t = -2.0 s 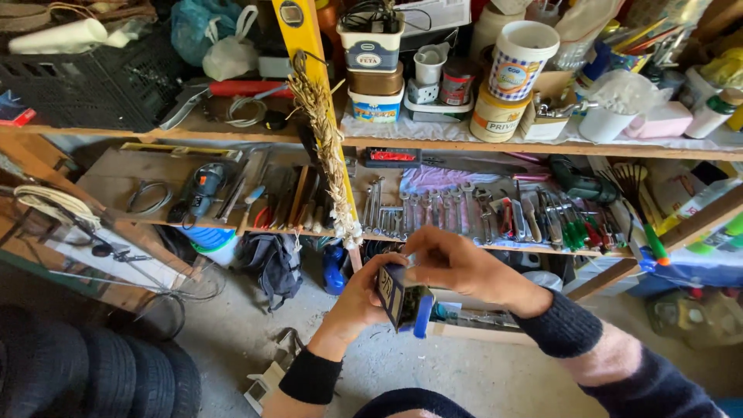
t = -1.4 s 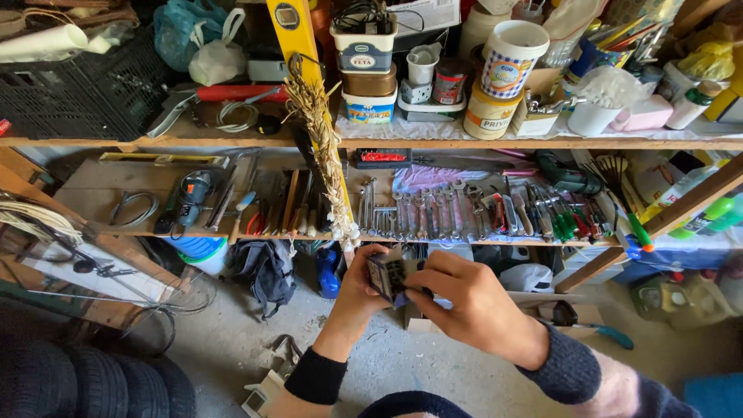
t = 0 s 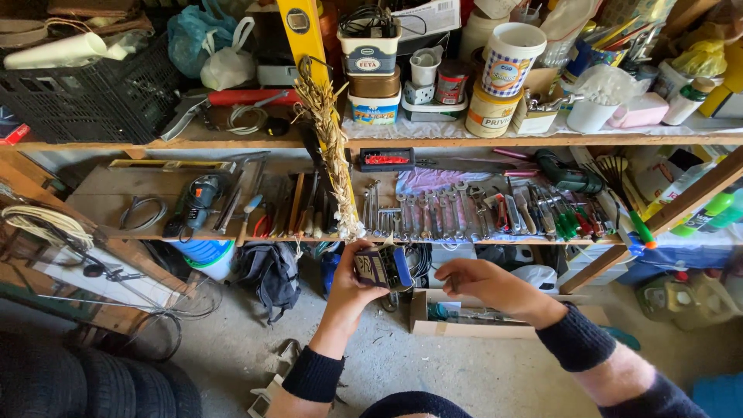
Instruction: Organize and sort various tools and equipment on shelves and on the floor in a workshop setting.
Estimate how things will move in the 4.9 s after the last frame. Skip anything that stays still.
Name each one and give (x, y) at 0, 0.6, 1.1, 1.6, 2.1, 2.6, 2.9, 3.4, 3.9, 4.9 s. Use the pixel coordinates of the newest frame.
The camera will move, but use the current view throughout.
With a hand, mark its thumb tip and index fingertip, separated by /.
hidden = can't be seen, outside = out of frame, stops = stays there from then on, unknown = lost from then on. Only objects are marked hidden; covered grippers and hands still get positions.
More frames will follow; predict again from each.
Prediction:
small blue staple box: (382, 268) (394, 275) (391, 272) (395, 273) (389, 263) (394, 261) (404, 264) (400, 257) (404, 247) (398, 241)
strip of metal staples: (452, 282) (425, 269) (429, 268) (406, 271) hidden hidden hidden hidden hidden hidden
left hand: (396, 291)/(373, 247) (408, 297)/(388, 252) (408, 287)/(383, 245) (409, 297)/(392, 251) (407, 291)/(393, 246) (416, 285)/(397, 242) (424, 288)/(405, 245) (419, 280)/(397, 238) (417, 270)/(391, 235) (407, 259)/(380, 229)
right hand: (463, 291)/(439, 280) (432, 274)/(423, 266) (431, 280)/(424, 264) (416, 284)/(413, 273) (420, 272)/(406, 265) (421, 264)/(414, 257) (421, 257)/(431, 252) (431, 254)/(425, 233) (422, 243)/(419, 210) (423, 247)/(419, 206)

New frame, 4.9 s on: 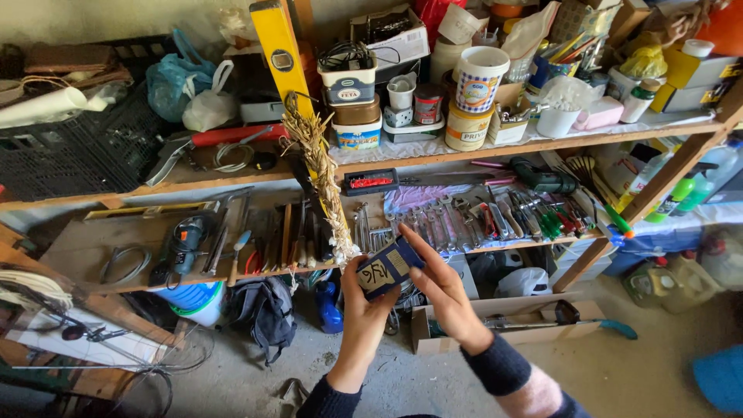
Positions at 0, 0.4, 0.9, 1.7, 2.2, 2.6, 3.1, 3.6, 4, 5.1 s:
small blue staple box: (388, 267) (407, 270) (422, 266) (438, 260) (450, 253) (467, 240) (497, 193) (533, 142) (542, 105) (545, 97)
left hand: (397, 286)/(369, 258) (412, 293)/(396, 257) (424, 293)/(410, 257) (438, 286)/(428, 250) (457, 275)/(443, 242) (468, 265)/(456, 235) (502, 224)/(488, 193) (525, 172)/(500, 138) (530, 130)/(503, 99) (526, 135)/(532, 118)
right hand: (414, 271)/(407, 231) (439, 284)/(425, 244) (454, 277)/(443, 245) (470, 272)/(451, 240) (481, 264)/(454, 229) (492, 254)/(480, 213) (522, 205)/(512, 172) (553, 160)/(561, 124) (567, 124)/(547, 83) (570, 109)/(557, 80)

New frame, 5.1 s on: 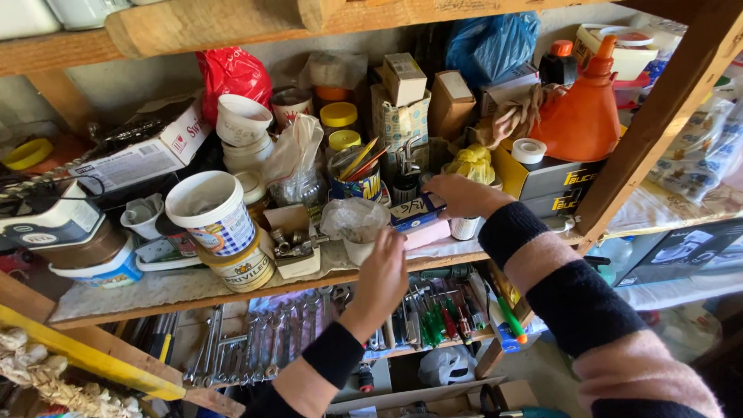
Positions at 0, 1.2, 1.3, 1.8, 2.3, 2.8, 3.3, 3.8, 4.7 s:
small blue staple box: (416, 211) (413, 248) (413, 248) (413, 248) hidden hidden hidden hidden hidden
left hand: (398, 258)/(402, 240) (369, 356)/(368, 340) (347, 374)/(348, 359) outside outside unknown
right hand: (440, 222)/(426, 192) (386, 336)/(377, 318) (370, 361)/(359, 347) outside outside outside outside outside outside

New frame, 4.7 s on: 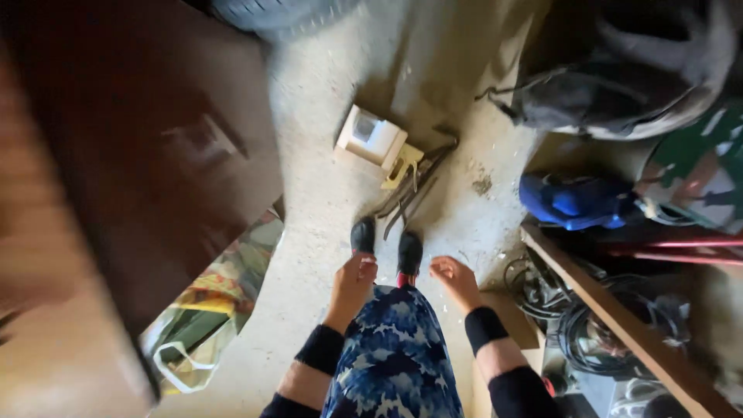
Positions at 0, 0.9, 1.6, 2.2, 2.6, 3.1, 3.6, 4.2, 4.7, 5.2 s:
dark hooked steel crowbar: (419, 186) (426, 193) (432, 190) (462, 176) (487, 145) (662, 25) outside outside outside outside
left hand: (374, 268)/(374, 261) (389, 237)/(390, 233) (403, 258)/(391, 244) (391, 255)/(391, 257) (367, 231)/(374, 259) (367, 189)/(374, 243) outside outside (722, 105)/(710, 94) (692, 106)/(682, 99)
right hand: (429, 269)/(430, 262) (407, 216)/(415, 214) (411, 215)/(419, 213) (419, 212)/(424, 207) (429, 186)/(436, 184) (392, 220)/(394, 196) outside outside outside outside

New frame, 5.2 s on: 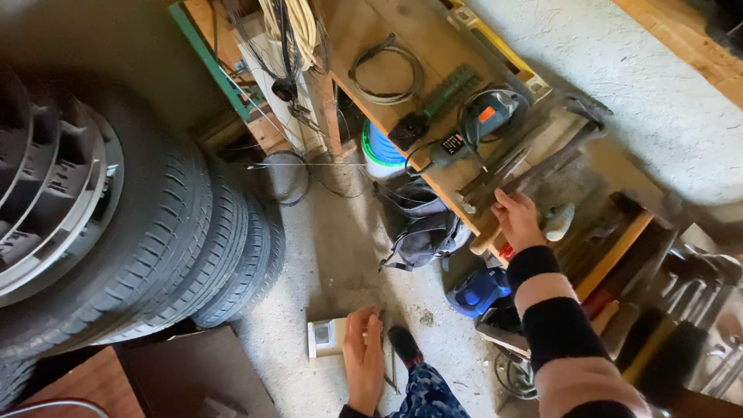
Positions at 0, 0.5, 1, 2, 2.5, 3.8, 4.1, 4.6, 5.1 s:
yellow metal staple gun: (350, 346) (350, 346) (350, 346) (350, 346) (350, 346) (341, 353) (329, 358) (294, 365) (265, 370)
left hand: (372, 320)/(379, 312) (375, 325)/(381, 316) (374, 330)/(380, 322) (336, 406)/(340, 400) (365, 408)/(366, 403) (378, 404)/(379, 401) (374, 405)/(375, 401) (367, 402)/(379, 399) (331, 366)/(351, 378)
right hand: (496, 189)/(510, 202) (496, 193)/(506, 200) (509, 200)/(522, 207) (411, 352)/(413, 350) (419, 381)/(423, 376) (403, 366)/(408, 370) (409, 371)/(410, 373) (396, 389)/(393, 396) (392, 359)/(391, 372)

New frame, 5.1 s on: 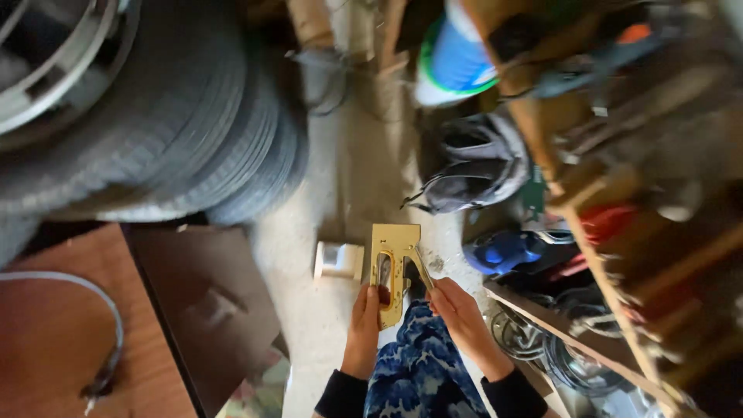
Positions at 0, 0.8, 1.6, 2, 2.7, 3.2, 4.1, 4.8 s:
yellow metal staple gun: (394, 267) (654, 384) (650, 300) (647, 291) (623, 231) (670, 194) (655, 171) (688, 163)
left hand: (370, 288)/(388, 302) (434, 305)/(453, 303) (422, 293)/(437, 305) (444, 328)/(443, 307) (423, 283)/(436, 273) (475, 262)/(459, 233) (441, 298)/(448, 289) (436, 301)/(444, 295)
right hand: (433, 291)/(427, 303) (488, 367)/(480, 320) (504, 330)/(475, 253) (468, 296)/(464, 268) (503, 284)/(481, 269) (566, 237)/(543, 225) (613, 201)/(601, 203) (603, 230)/(611, 216)

